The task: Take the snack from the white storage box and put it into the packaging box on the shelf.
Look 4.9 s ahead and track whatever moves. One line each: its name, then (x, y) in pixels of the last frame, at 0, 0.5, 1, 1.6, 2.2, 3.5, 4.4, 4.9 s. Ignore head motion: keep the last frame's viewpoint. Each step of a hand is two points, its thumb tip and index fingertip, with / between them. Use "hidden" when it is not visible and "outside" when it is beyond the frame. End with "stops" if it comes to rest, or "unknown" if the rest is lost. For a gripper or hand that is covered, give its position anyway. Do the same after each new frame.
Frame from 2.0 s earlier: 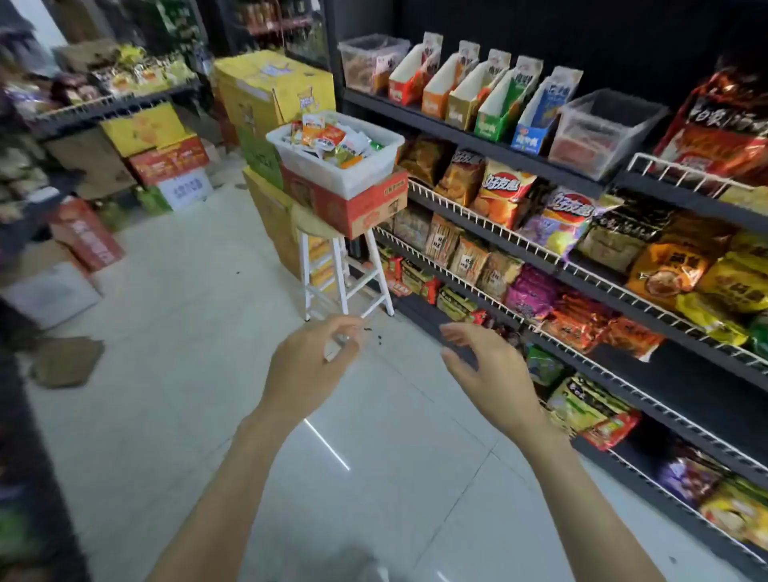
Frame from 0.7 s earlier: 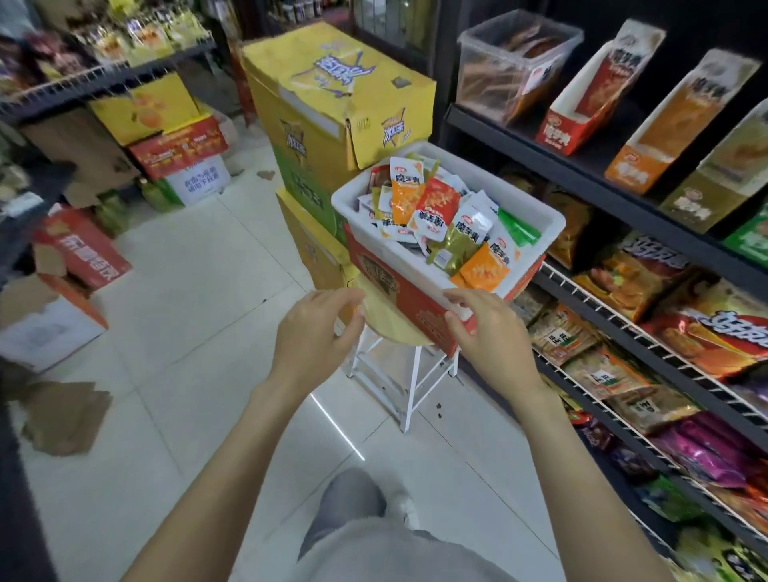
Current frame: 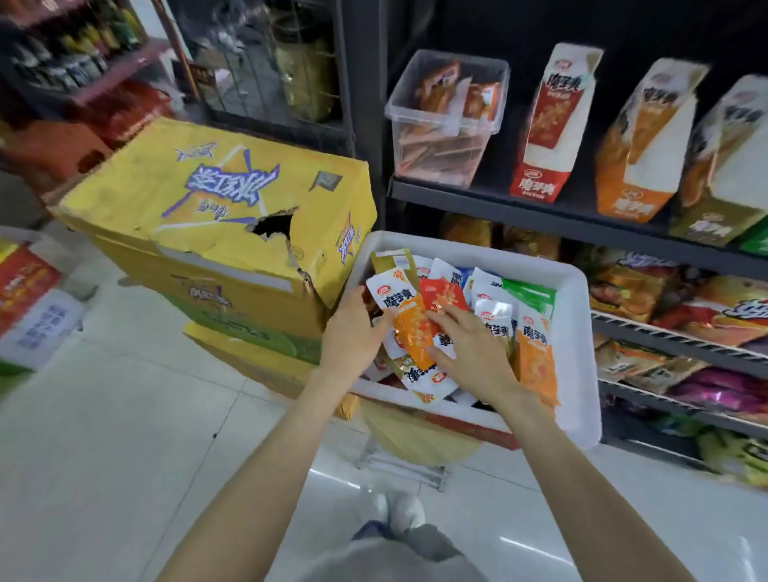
orange snack packet: (403, 316) (400, 297) (485, 301) (741, 306) outside (662, 119) stops
red snack packet: (442, 300) (442, 300) (442, 300) (442, 300) (442, 300) (442, 300) (442, 300) (450, 318)
left hand: (394, 306)/(367, 290) (404, 304)/(376, 245) (476, 289)/(488, 279) (739, 307)/(765, 293) (648, 166)/(635, 143) (631, 167)/(626, 139) (432, 362)/(417, 340) (442, 337)/(428, 303)
right hand: (427, 342)/(428, 307) (419, 336)/(426, 299) (522, 295)/(543, 253) outside outside (721, 89)/(714, 79) (518, 347)/(497, 313) (460, 342)/(449, 280)

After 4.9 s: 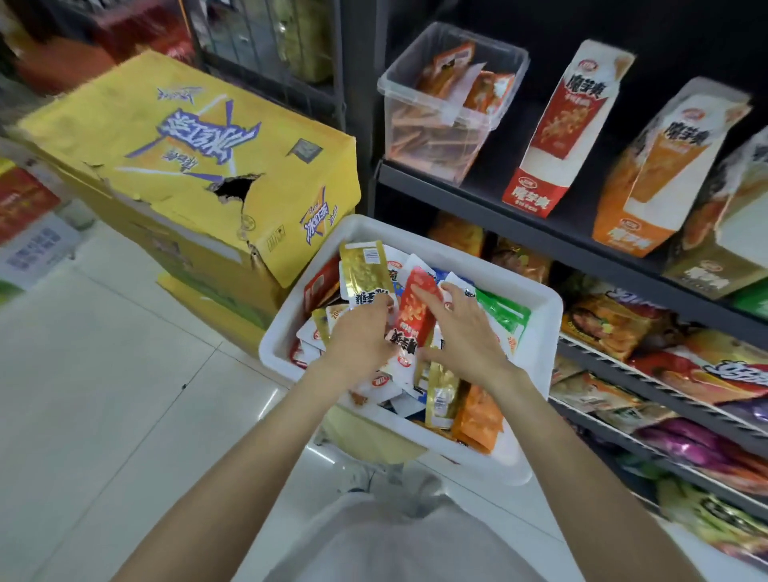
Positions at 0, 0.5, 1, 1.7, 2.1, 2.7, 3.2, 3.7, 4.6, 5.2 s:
red snack packet: (409, 322) (451, 251) (666, 91) (586, 106) (577, 114) stops
gold snack packet: (444, 384) (444, 384) (444, 384) (444, 384) (444, 384) (444, 384) (450, 352) (486, 274) outside outside
left hand: (396, 340)/(390, 302) (435, 240)/(435, 220) (588, 105)/(594, 74) (546, 145)/(543, 116) (542, 151)/(554, 112) (505, 181)/(512, 156) (479, 323)/(473, 290) (485, 257)/(508, 254) (720, 257)/(715, 239) (737, 236)/(756, 218)
right hand: (413, 349)/(415, 282) (449, 256)/(466, 235) (733, 73)/(735, 109) (605, 73)/(621, 83) (607, 63)/(606, 53) (564, 219)/(560, 202) (475, 303)/(483, 304) (534, 276)/(538, 271) outside outside

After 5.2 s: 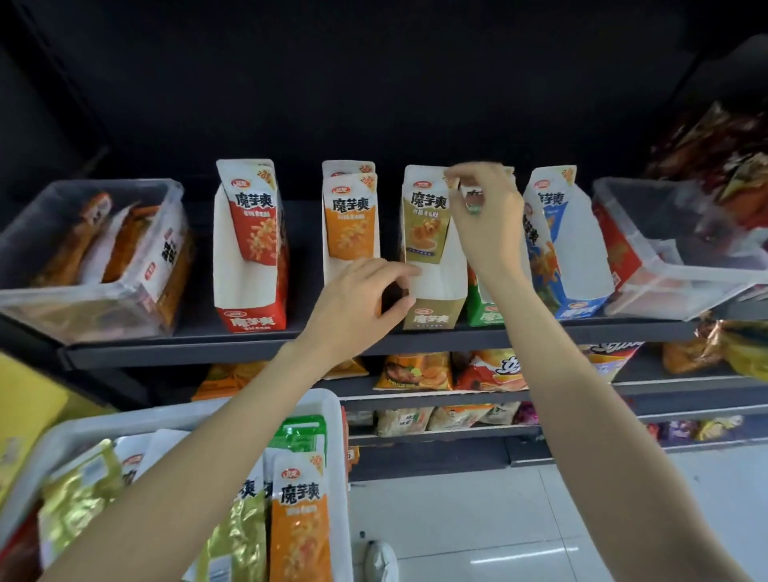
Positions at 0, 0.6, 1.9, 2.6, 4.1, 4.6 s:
gold snack packet: (426, 220) (413, 233) (413, 233) hidden hidden hidden
gold snack packet: (238, 534) (237, 527) (371, 359) (430, 214) (439, 211) (439, 211)
orange snack packet: (299, 518) (299, 518) (299, 518) (299, 518) (269, 478) (330, 331)
left hand: (410, 294)/(416, 270) (241, 502)/(232, 439) (327, 378)/(333, 351) (418, 293)/(416, 287) (250, 483)/(247, 467) (303, 342)/(303, 324)
right hand: (458, 191)/(448, 171) (273, 484)/(271, 441) (389, 346)/(390, 327) (446, 188)/(451, 173) (281, 474)/(298, 424) (357, 311)/(360, 310)

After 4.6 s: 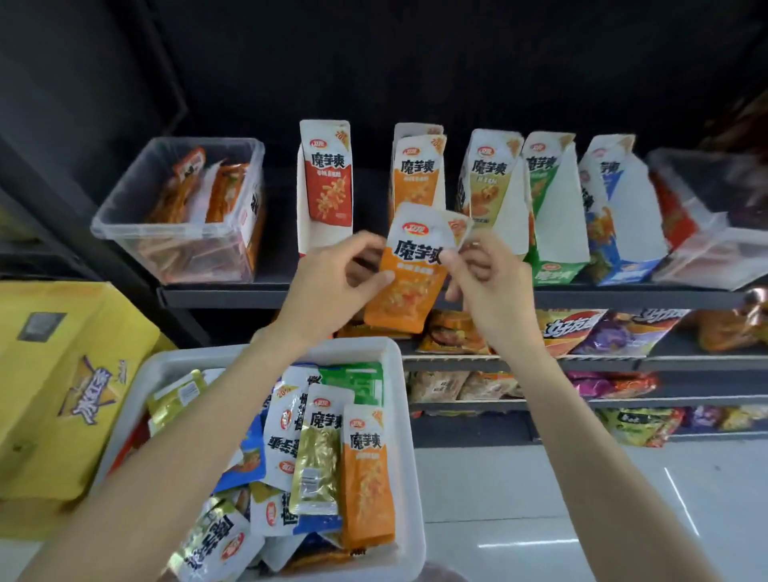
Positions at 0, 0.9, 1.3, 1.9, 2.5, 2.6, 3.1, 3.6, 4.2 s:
orange snack packet: (414, 269) (417, 190) (417, 187) (417, 187) (417, 187) (417, 187) (417, 187) hidden hidden
orange snack packet: (366, 470) (366, 470) (366, 470) (366, 470) (307, 399) (301, 387) (390, 265) (420, 178) (420, 187)
left hand: (394, 275)/(395, 259) (401, 155)/(393, 137) (373, 191)/(375, 177) (359, 443)/(337, 426) (293, 384)/(289, 370) (284, 375)/(285, 366) (358, 266)/(365, 256) (405, 213)/(394, 178) (366, 240)/(368, 223)
right hand: (446, 248)/(446, 248) (440, 149)/(448, 148) (427, 230)/(427, 221) (361, 413)/(345, 392) (373, 356)/(368, 342) (373, 356)/(369, 342) (416, 249)/(419, 238) (439, 144)/(442, 137) (428, 220)/(424, 209)

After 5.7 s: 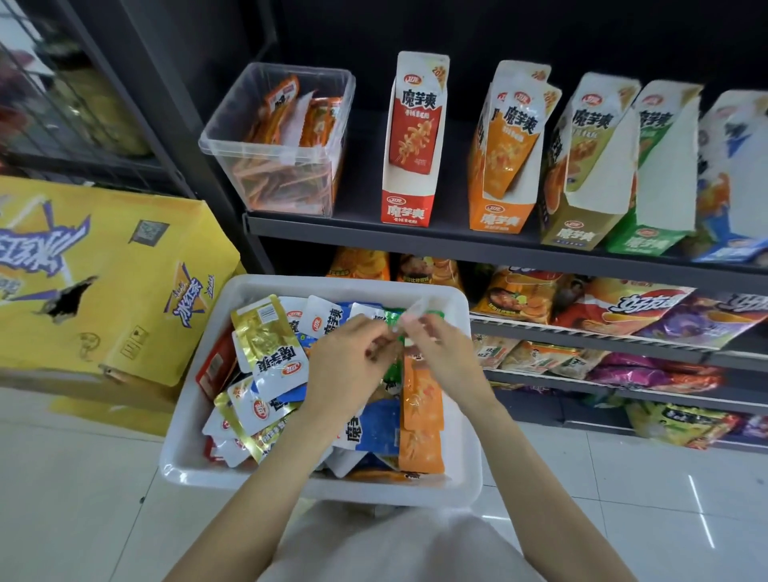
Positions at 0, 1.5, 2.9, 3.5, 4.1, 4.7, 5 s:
gold snack packet: (402, 336) (602, 122) (584, 140) stops
green snack packet: hidden (405, 349) (381, 328) (452, 324) outside (661, 140) (658, 140)
left hand: (396, 340)/(392, 339) (601, 139)/(596, 83) (359, 325)/(343, 294) (432, 327)/(440, 304) (726, 144)/(745, 134) (654, 119)/(654, 88) (654, 114)/(655, 86)
right hand: (405, 313)/(401, 323) (621, 98)/(620, 94) (387, 313)/(395, 309) (481, 303)/(483, 299) outside (680, 104)/(677, 99) (692, 94)/(693, 75)

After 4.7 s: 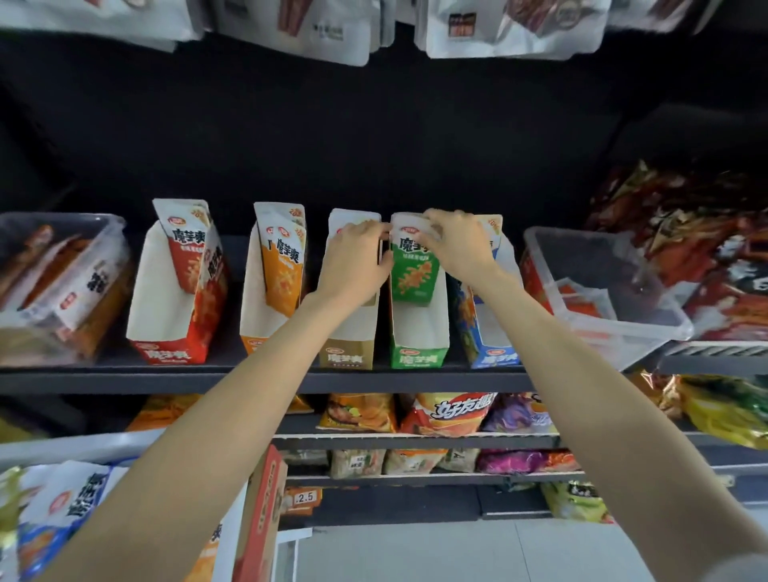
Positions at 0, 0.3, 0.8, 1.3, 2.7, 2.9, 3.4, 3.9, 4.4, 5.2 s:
blue snack packet: hidden hidden (107, 538) (107, 538) (24, 507) (88, 524) (349, 486) (629, 271) (492, 261) (525, 270)
left hand: (391, 247)/(390, 220) (392, 243)/(393, 218) (252, 352)/(272, 355) outside/(91, 513) (7, 537)/(11, 518) outside/(90, 540) (337, 485)/(337, 465) (491, 345)/(482, 323) (493, 344)/(497, 344) (456, 362)/(450, 353)
right hand: (417, 231)/(421, 224) (427, 222)/(426, 206) (335, 390)/(322, 383) (120, 578)/(128, 497) (44, 497)/(84, 480) (145, 495)/(142, 478) (372, 463)/(378, 459) (665, 260)/(662, 274) (494, 238)/(489, 229) (517, 309)/(505, 300)

